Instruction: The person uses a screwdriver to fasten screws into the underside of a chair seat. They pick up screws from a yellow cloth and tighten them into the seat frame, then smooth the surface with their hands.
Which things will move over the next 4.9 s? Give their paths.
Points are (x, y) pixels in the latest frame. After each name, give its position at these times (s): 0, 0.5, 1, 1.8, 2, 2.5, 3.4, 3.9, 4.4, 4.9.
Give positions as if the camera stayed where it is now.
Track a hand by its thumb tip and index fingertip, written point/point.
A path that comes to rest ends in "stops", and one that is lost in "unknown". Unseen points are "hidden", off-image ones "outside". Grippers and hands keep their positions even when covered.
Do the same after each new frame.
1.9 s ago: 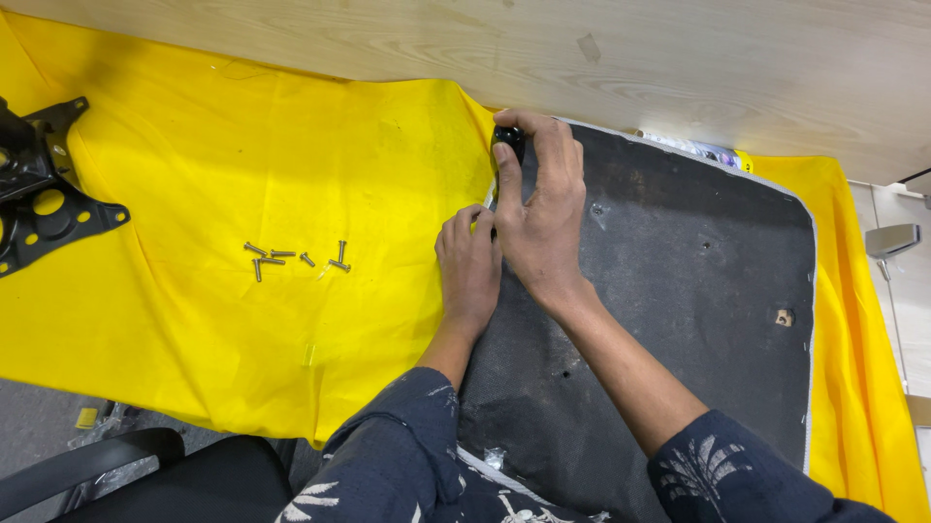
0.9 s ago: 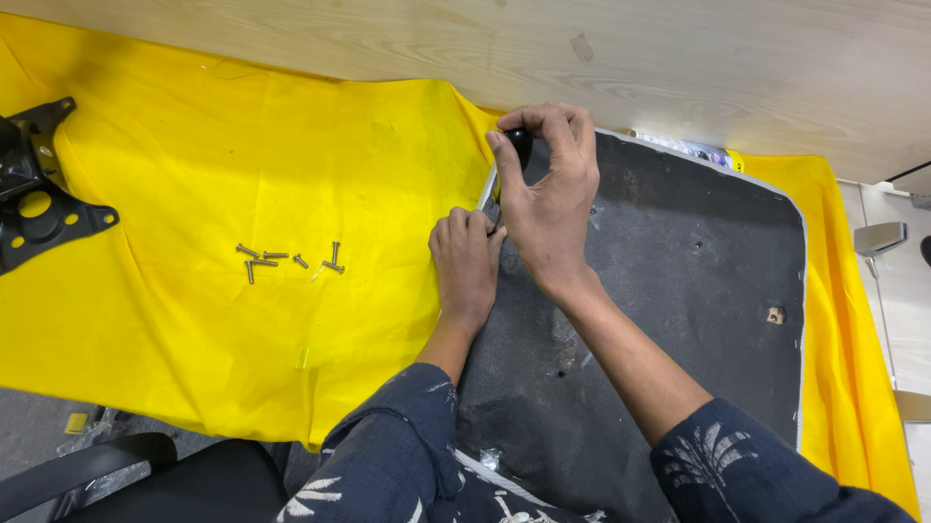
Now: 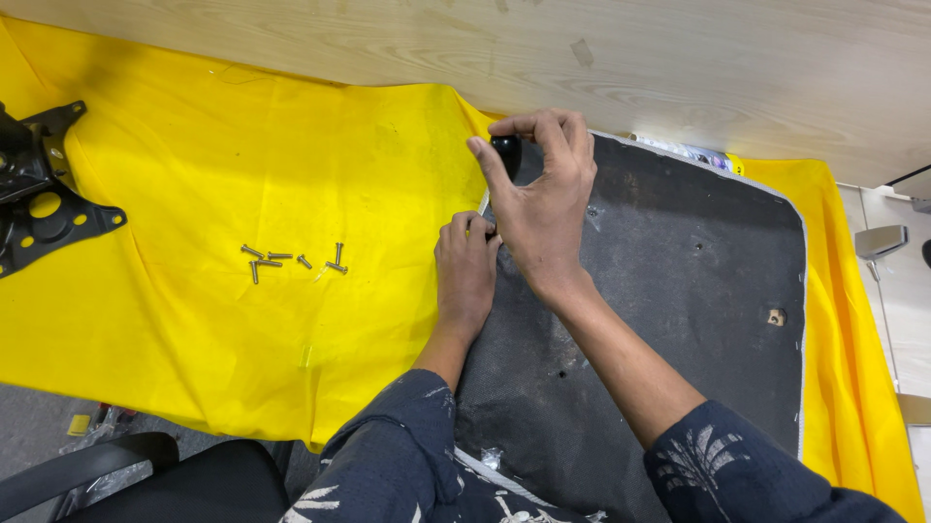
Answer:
black-handled screwdriver: (502, 169) (501, 167) (499, 165) (507, 170) (503, 165) (515, 176) (511, 183) stops
left hand: (501, 240)/(490, 228) (502, 240)/(493, 223) (505, 239)/(492, 224) (506, 239)/(493, 228) (506, 239)/(492, 226) (508, 239)/(494, 229) (518, 249)/(490, 226) (503, 246)/(493, 235) stops
right hand: (481, 145)/(500, 138) (478, 144)/(503, 138) (478, 144)/(502, 134) (497, 140)/(519, 123) (499, 144)/(510, 126) (532, 151)/(518, 135) (510, 147)/(523, 124) (527, 138)/(530, 115) (534, 148)/(525, 134) (512, 152)/(525, 126)

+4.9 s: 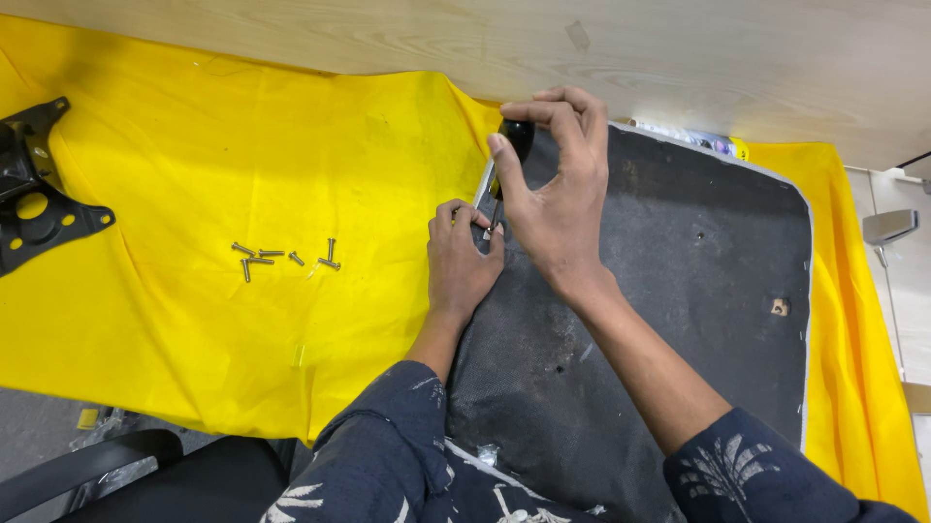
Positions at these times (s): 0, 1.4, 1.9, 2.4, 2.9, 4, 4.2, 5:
right hand: (499, 137)/(512, 110) (503, 137)/(517, 120) (504, 146)/(512, 97) (520, 145)/(527, 102) (492, 154)/(487, 119) (479, 145)/(492, 127) (492, 152)/(485, 122) (498, 145)/(504, 121)

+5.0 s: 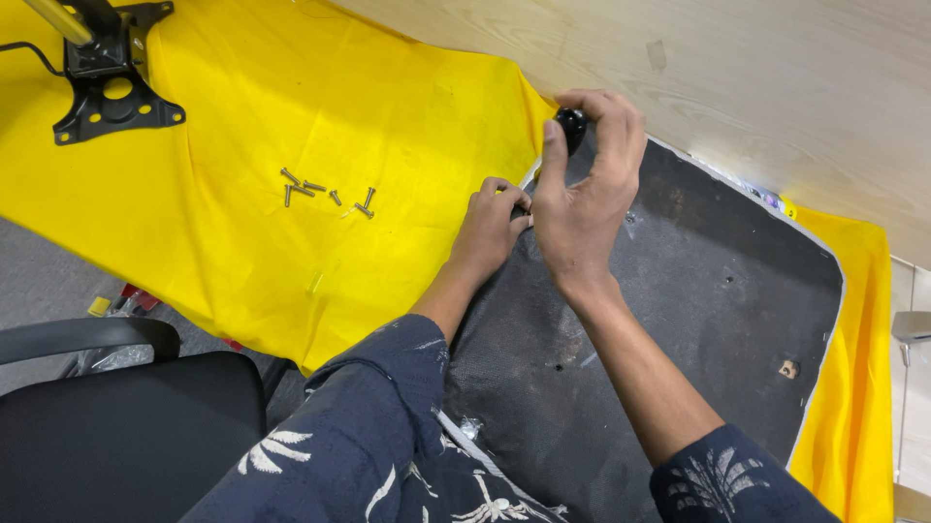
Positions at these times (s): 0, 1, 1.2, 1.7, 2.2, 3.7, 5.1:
black-handled screwdriver: (560, 148) (552, 155) (556, 152) (546, 136) (542, 140) (559, 163) (566, 156)
right hand: (553, 124)/(564, 101) (572, 129)/(576, 106) (550, 111)/(565, 99) (535, 102)/(552, 91) (539, 111)/(553, 88) (568, 121)/(587, 102) (576, 101)/(594, 96)

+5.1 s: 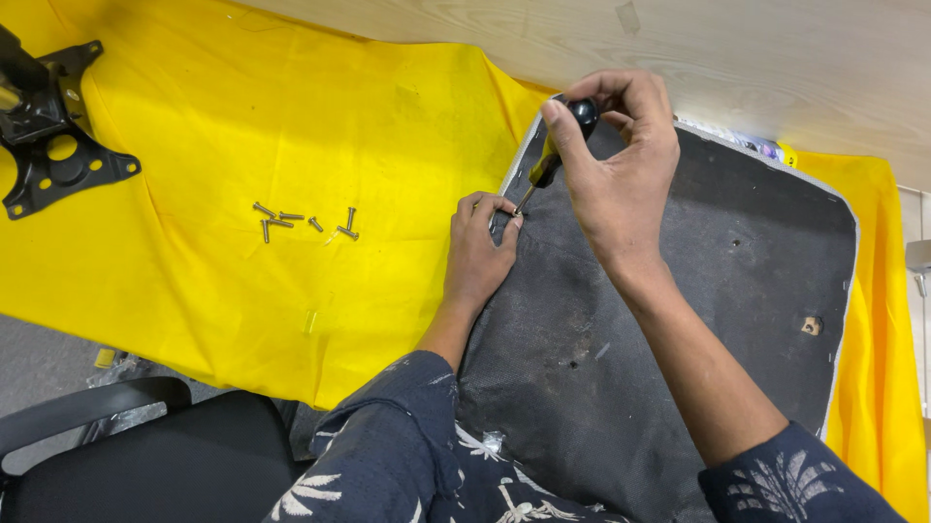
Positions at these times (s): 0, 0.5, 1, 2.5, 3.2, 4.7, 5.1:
black-handled screwdriver: (550, 160) (534, 153) (532, 156) (537, 145) (530, 153) stops
right hand: (552, 100)/(571, 92) (545, 119)/(566, 82) (538, 121)/(546, 96) (518, 128)/(551, 102) (522, 111)/(548, 83) (534, 122)/(540, 103) (541, 124)/(540, 98)

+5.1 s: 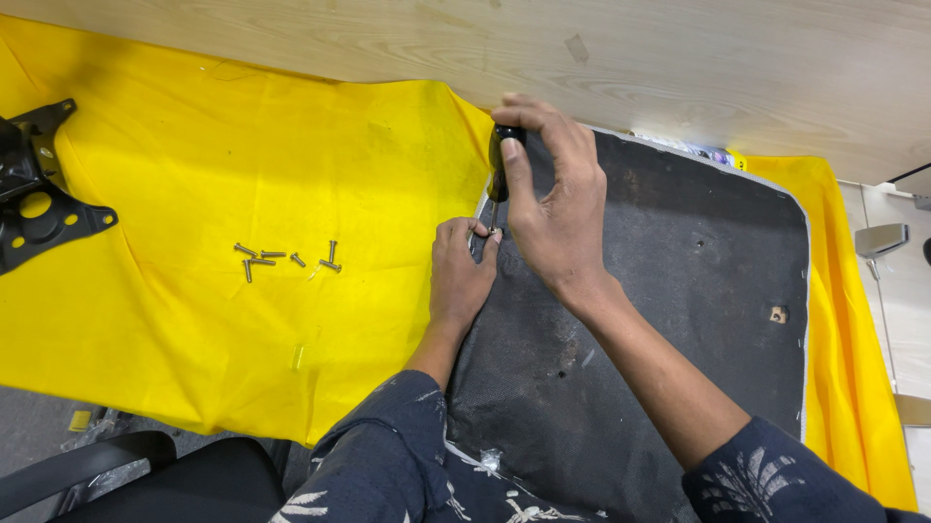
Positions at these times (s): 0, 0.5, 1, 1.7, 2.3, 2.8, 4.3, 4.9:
right hand: (507, 150)/(504, 127) (496, 155)/(512, 131) (485, 150)/(512, 138) (510, 151)/(528, 125) (493, 158)/(511, 137) (482, 149)/(506, 129) (509, 146)/(527, 121) (514, 148)/(515, 119)

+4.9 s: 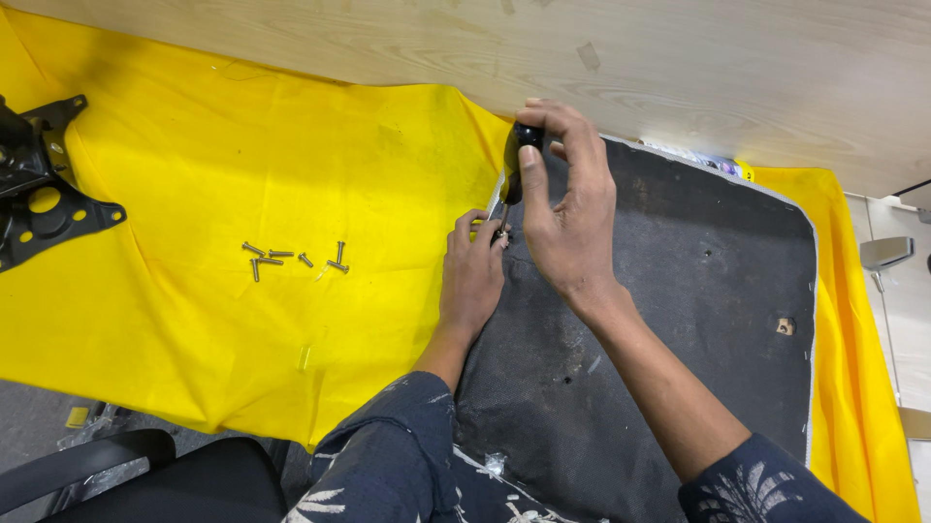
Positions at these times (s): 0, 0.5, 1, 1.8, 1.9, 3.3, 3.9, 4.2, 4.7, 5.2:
black-handled screwdriver: (514, 180) (518, 182) (523, 196) (536, 176) (536, 177) (562, 190) (575, 196) (557, 185) (599, 191) (531, 238)
metal screw: (502, 235) (501, 237) hidden hidden hidden (510, 239) (511, 233) (514, 237) (486, 223) (317, 237)
left hand: (504, 241)/(500, 224) (508, 244)/(498, 230) (509, 245)/(503, 221) (512, 244)/(507, 228) (511, 242)/(507, 222) (522, 243)/(504, 235) (519, 244)/(514, 229) (521, 246)/(515, 239) (500, 221)/(488, 225) (331, 233)/(310, 226)
right hand: (528, 154)/(529, 125) (506, 173)/(518, 139) (506, 194)/(529, 167) (532, 161)/(547, 124) (535, 169)/(546, 136) (541, 171)/(554, 145) (569, 162)/(613, 135) (556, 161)/(605, 117) (657, 176)/(684, 175) (552, 258)/(569, 249)

